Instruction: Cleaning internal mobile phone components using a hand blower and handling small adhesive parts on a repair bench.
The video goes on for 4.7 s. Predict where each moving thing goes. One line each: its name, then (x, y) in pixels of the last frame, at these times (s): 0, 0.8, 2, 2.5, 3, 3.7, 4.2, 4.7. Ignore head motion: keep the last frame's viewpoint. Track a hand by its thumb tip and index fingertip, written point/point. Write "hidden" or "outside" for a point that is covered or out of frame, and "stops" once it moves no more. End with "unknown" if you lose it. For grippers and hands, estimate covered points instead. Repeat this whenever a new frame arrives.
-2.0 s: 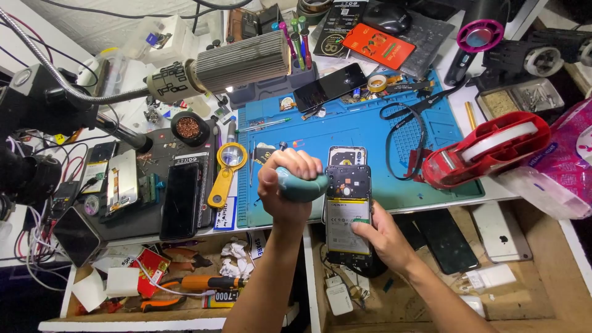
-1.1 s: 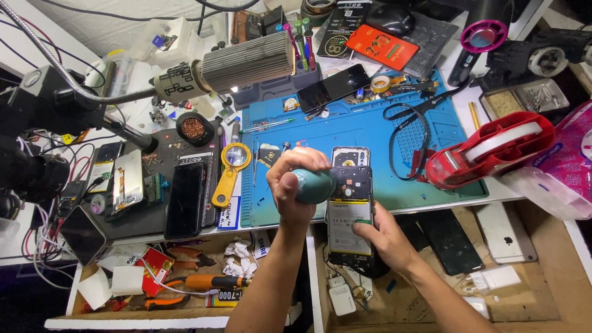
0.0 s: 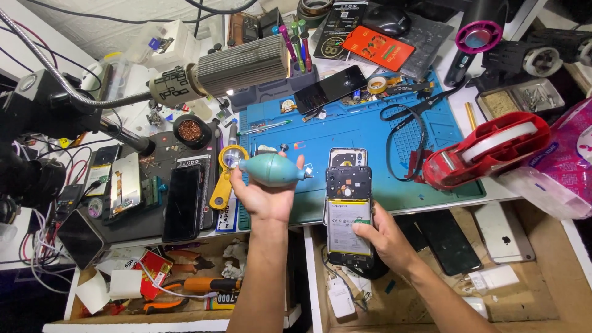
teal rubber air blower: (273, 170) (308, 186) (305, 182) (280, 176) (302, 182) (310, 193) (311, 181) (309, 177)
left hand: (237, 161)/(257, 154) (281, 169)/(301, 182) (274, 160)/(292, 177) (232, 163)/(272, 158) (267, 166)/(294, 177) (281, 186)/(313, 179) (287, 168)/(309, 169) (284, 161)/(304, 169)

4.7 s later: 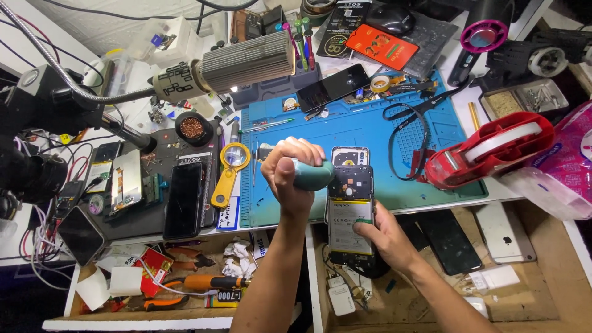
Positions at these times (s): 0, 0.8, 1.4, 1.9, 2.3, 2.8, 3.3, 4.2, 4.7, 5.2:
teal rubber air blower: (312, 176) (256, 171) (315, 190) (310, 179) (307, 173) (306, 178) (310, 188) (348, 140) (361, 138) (361, 139)
opened phone with exposed battery: (352, 215) (352, 212) (351, 214) (351, 214) (351, 214) (350, 214) (351, 214) (417, 182) (408, 184) (407, 183)
left hand: (287, 159)/(307, 167) (216, 167)/(242, 150) (291, 176)/(316, 181) (284, 170)/(315, 164) (276, 159)/(306, 162) (274, 161)/(300, 171) (286, 173)/(307, 180) (336, 117)/(357, 124) (354, 108)/(360, 131) (353, 112)/(355, 130)
right hand: (353, 225)/(347, 208) (356, 222)/(352, 205) (353, 223)/(347, 206) (353, 224)/(346, 206) (353, 224)/(346, 207) (353, 225)/(346, 206) (353, 223)/(347, 206) (417, 193)/(423, 172) (409, 198)/(415, 173) (409, 199)/(416, 173)

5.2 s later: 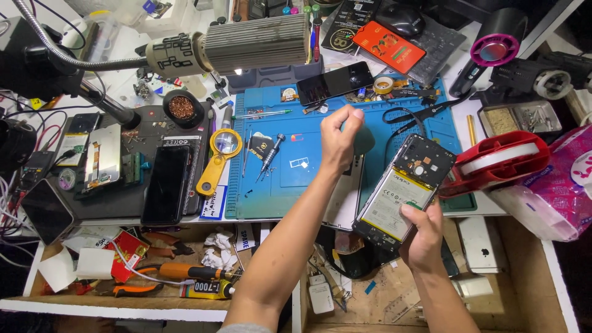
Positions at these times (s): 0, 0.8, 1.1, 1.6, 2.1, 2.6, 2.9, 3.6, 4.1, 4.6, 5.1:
teal rubber air blower: (364, 140) (354, 207) outside outside outside outside outside (324, 227) (296, 176) (285, 185) (273, 193)
opened phone with exposed battery: (405, 190) (462, 187) (495, 185) (455, 188) (438, 184) (434, 186) (407, 188) (417, 197) (395, 199) (377, 206) (383, 204)
left hand: (360, 111)/(358, 130) (380, 210)/(372, 201) outside outside outside outside outside (321, 198)/(300, 189) (315, 176)/(293, 164) (503, 48)/(480, 33) (517, 37)/(522, 6)
right hand: (406, 206)/(414, 180) (454, 200)/(480, 167) (486, 208)/(522, 168) (444, 207)/(471, 171) (432, 205)/(453, 173) (429, 205)/(447, 176) (404, 206)/(412, 178) (409, 212)/(426, 182) (393, 214)/(397, 191) (380, 218)/(384, 198) (385, 216)/(390, 198)

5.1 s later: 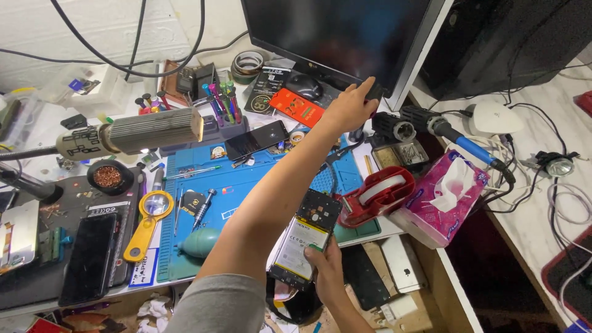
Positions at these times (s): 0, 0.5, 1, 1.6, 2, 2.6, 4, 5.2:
opened phone with exposed battery: (305, 239) (311, 235) (307, 239) (312, 239) (312, 240) (287, 251) (306, 243) (316, 240)
left hand: (373, 100)/(373, 78) (358, 136)/(354, 91) outside/(275, 318) outside (253, 301)/(235, 290) (356, 235)/(354, 199) (193, 276)/(205, 231) (214, 256)/(222, 228)
right hand: (306, 249)/(312, 232) (311, 247)/(315, 227) (306, 254)/(310, 231) (312, 256)/(319, 238) (312, 254)/(315, 234) (293, 266)/(290, 246) (308, 256)/(311, 237) (314, 250)/(322, 230)

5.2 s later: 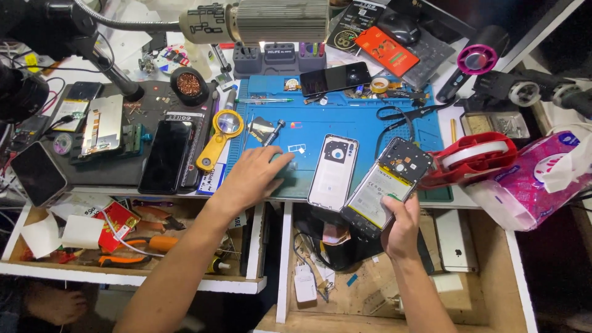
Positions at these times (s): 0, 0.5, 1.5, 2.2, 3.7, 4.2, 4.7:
teal rubber air blower: (268, 176) (307, 163) (250, 237) (250, 174) (323, 168) stops
white phone back cover: (333, 172) (333, 172) (305, 195) (297, 182) stops
left hand: (278, 181)/(291, 156) (329, 181)/(317, 166) (270, 222)/(272, 210) (220, 145)/(262, 150) (325, 144)/(326, 162) (325, 142)/(329, 159) (326, 139)/(328, 158)
right hand: (385, 196)/(395, 179) (390, 196)/(398, 179) (387, 200)/(388, 183) (386, 199)/(388, 184) (384, 203)/(384, 184) stops

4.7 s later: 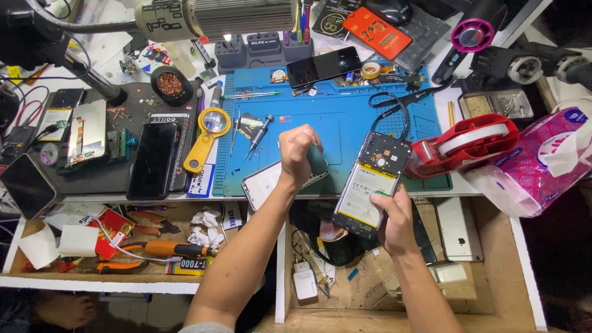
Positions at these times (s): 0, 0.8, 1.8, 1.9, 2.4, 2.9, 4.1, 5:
teal rubber air blower: (315, 161) (313, 165) (311, 148) (332, 147) (336, 151) (322, 150) (327, 162) (238, 186)
opened phone with exposed battery: (373, 184) (373, 185) (356, 193) (350, 197) (348, 199) (348, 199) (350, 198) (367, 185)
left hand: (313, 132)/(317, 151) (310, 136)/(316, 155) (293, 117)/(312, 141) (320, 118)/(348, 135) (325, 115)/(333, 143) (309, 117)/(321, 145) (315, 137)/(333, 153) (214, 161)/(243, 176)
right hand: (374, 195)/(375, 177) (374, 195)/(373, 178) (359, 202)/(360, 186) (355, 207)/(354, 194) (352, 207)/(348, 194) (351, 209)/(349, 191) (354, 208)/(352, 191) (367, 198)/(370, 181)

